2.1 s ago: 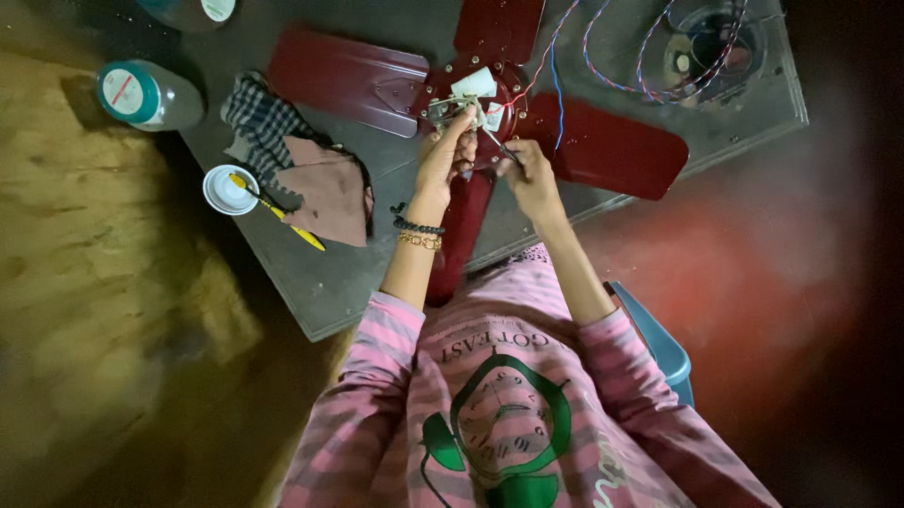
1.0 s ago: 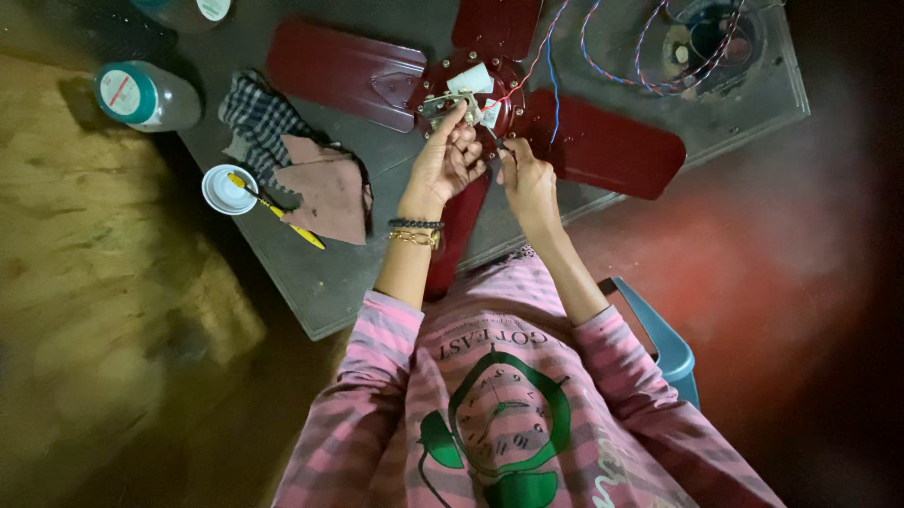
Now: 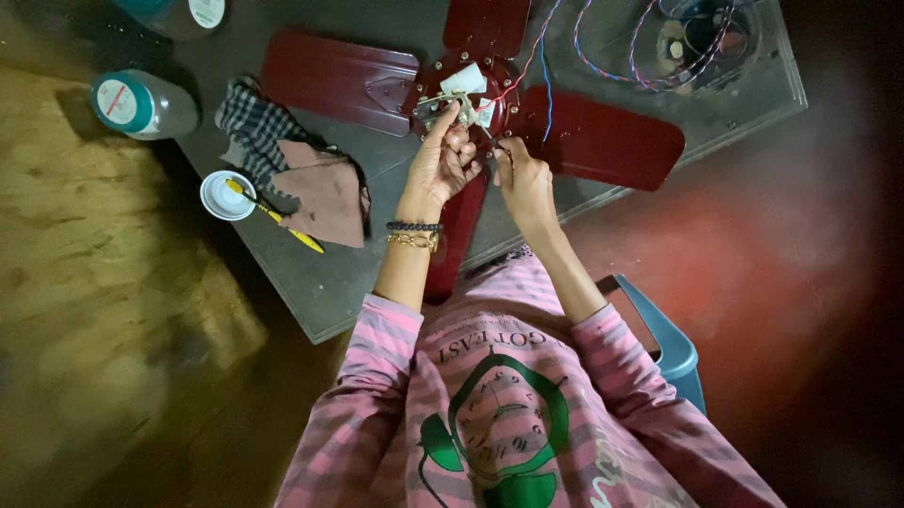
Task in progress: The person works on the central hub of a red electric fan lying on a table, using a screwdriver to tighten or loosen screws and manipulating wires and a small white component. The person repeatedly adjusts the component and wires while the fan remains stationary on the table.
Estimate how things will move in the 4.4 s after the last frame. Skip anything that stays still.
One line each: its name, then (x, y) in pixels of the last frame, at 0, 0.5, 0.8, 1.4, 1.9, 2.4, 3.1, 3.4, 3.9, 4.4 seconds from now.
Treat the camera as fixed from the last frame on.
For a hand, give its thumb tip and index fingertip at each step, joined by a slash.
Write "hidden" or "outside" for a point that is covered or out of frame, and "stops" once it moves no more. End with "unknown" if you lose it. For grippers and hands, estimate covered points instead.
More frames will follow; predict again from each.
right hand: (502, 152)/(500, 146) (497, 151)/(501, 145) (499, 150)/(500, 142) (501, 150)/(500, 145) (503, 154)/(504, 142) (504, 143)/(496, 148) (489, 147)/(490, 137) (488, 140)/(481, 150) (492, 139)/(478, 150) (489, 146)/(495, 143)

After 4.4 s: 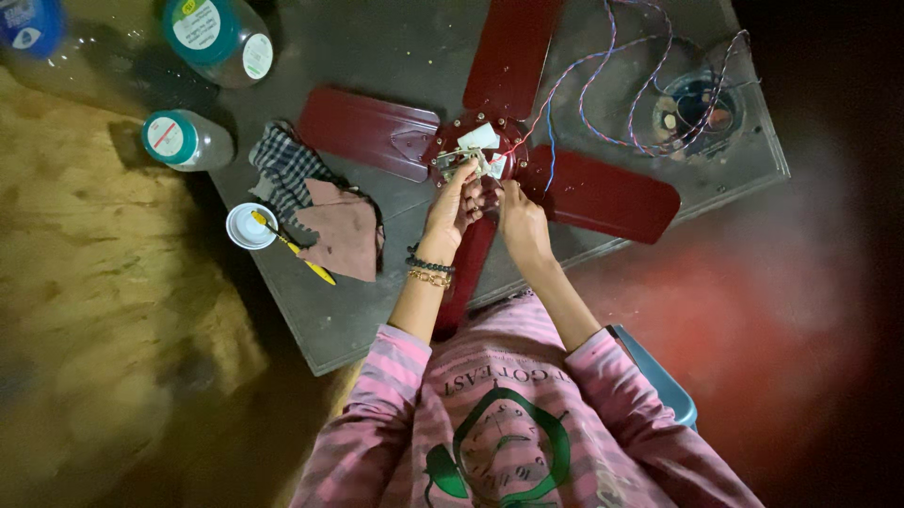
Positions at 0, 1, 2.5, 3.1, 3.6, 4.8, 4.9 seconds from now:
small screwdriver: (499, 185) (495, 185) (498, 156) (535, 163) (539, 163) (515, 181) (515, 180)
red four-blade ceiling fan: (477, 155) (476, 155) (480, 162) (494, 158) (497, 154) (480, 155) (480, 155)
left hand: (472, 162)/(469, 180) (470, 161)/(469, 179) (473, 167)/(468, 185) (461, 170)/(456, 190) (468, 172)/(464, 184) (475, 183)/(481, 183) (476, 186)/(481, 179)
right hand: (501, 193)/(506, 190) (502, 187)/(492, 203) (506, 162)/(505, 158) (551, 171)/(548, 141) (534, 166)/(537, 155) (529, 190)/(516, 172) (528, 198)/(517, 178)

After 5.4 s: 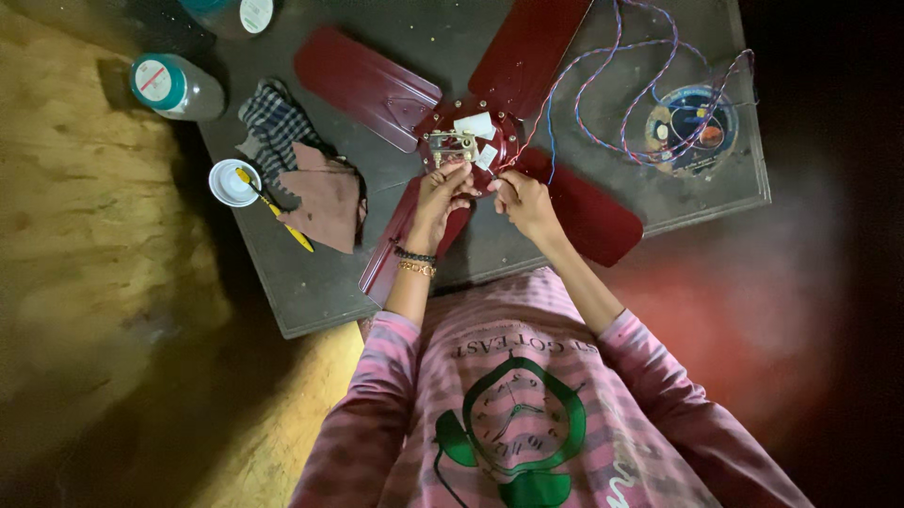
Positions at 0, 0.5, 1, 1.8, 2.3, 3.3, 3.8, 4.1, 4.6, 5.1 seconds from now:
left hand: (466, 168)/(471, 170) (467, 167)/(470, 170) (471, 166)/(474, 171) (472, 164)/(474, 170) (476, 161)/(476, 169) (475, 161)/(473, 167) (475, 170)/(477, 168) (475, 176)/(483, 156) (469, 182)/(478, 168) (474, 177)/(479, 163)

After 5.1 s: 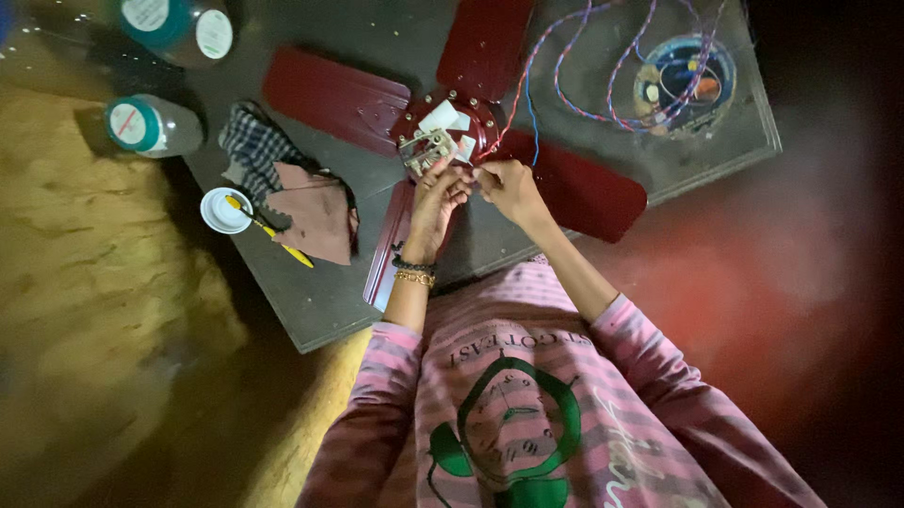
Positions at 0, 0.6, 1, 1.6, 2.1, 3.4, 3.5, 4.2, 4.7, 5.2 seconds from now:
small screwdriver: (475, 168) (477, 160) (476, 156) (480, 151) (481, 147) (479, 158) (479, 158) (485, 158) (480, 153) (472, 147)
left hand: (455, 172)/(460, 157) (419, 135)/(448, 150) (422, 134)/(438, 141) (429, 141)/(431, 140) (430, 141)/(433, 142) (435, 144)/(431, 145) (435, 144)/(434, 146) (438, 143)/(439, 147) (434, 145)/(426, 145) (430, 142)/(425, 145)
right hand: (479, 172)/(489, 186) (482, 167)/(479, 167) (481, 164)/(480, 173) (487, 172)/(488, 157) (505, 167)/(486, 135) (482, 164)/(487, 155) (482, 164)/(487, 154) (490, 158)/(484, 166) (489, 165)/(482, 146) (489, 165)/(475, 140)

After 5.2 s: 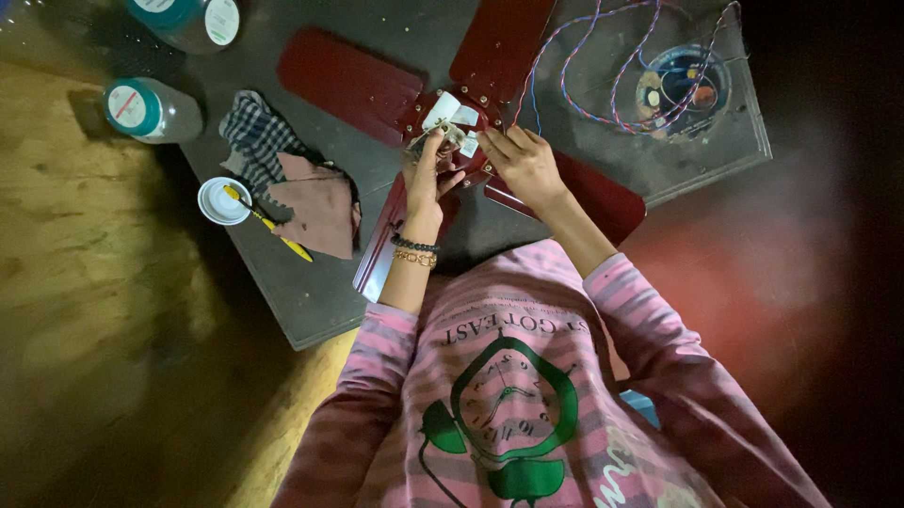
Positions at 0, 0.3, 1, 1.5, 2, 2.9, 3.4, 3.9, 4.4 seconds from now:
small screwdriver: (480, 140) (490, 145) (488, 155) (488, 153) (482, 147) (484, 150) (484, 147) (494, 153) (491, 169)
right hand: (497, 158)/(483, 133) (491, 153)/(488, 136) (492, 162)/(481, 159) (493, 158)/(483, 155) (494, 164)/(485, 141) (488, 151)/(489, 154) (492, 160)/(488, 144) (505, 170)/(499, 163) (498, 181)/(492, 178)

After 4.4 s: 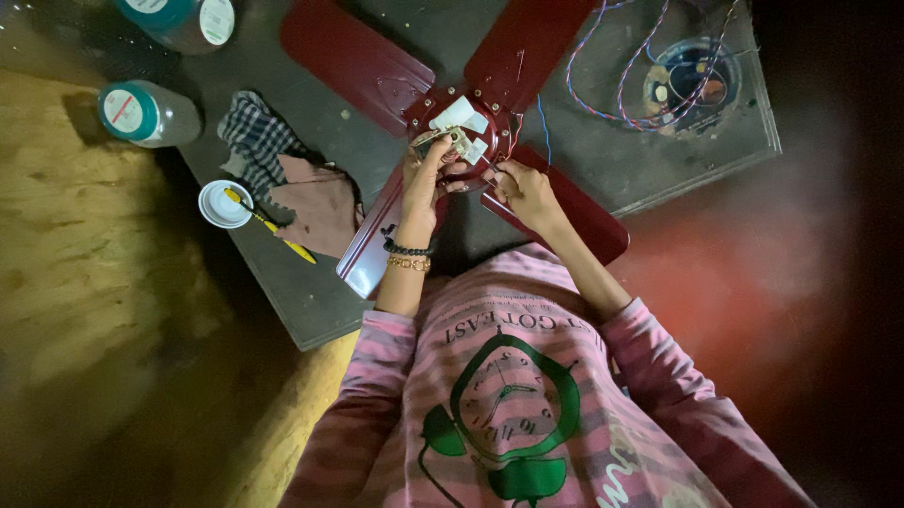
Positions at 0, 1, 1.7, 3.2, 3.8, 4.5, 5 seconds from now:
small screwdriver: (493, 165) (491, 159) (485, 149) (487, 148) (490, 151) stops
right hand: (500, 177)/(494, 175) (498, 169)/(494, 156) (490, 165)/(490, 143) (500, 164)/(496, 150) (495, 156)/(492, 150) (495, 164)/(497, 155) (506, 162)/(496, 158)

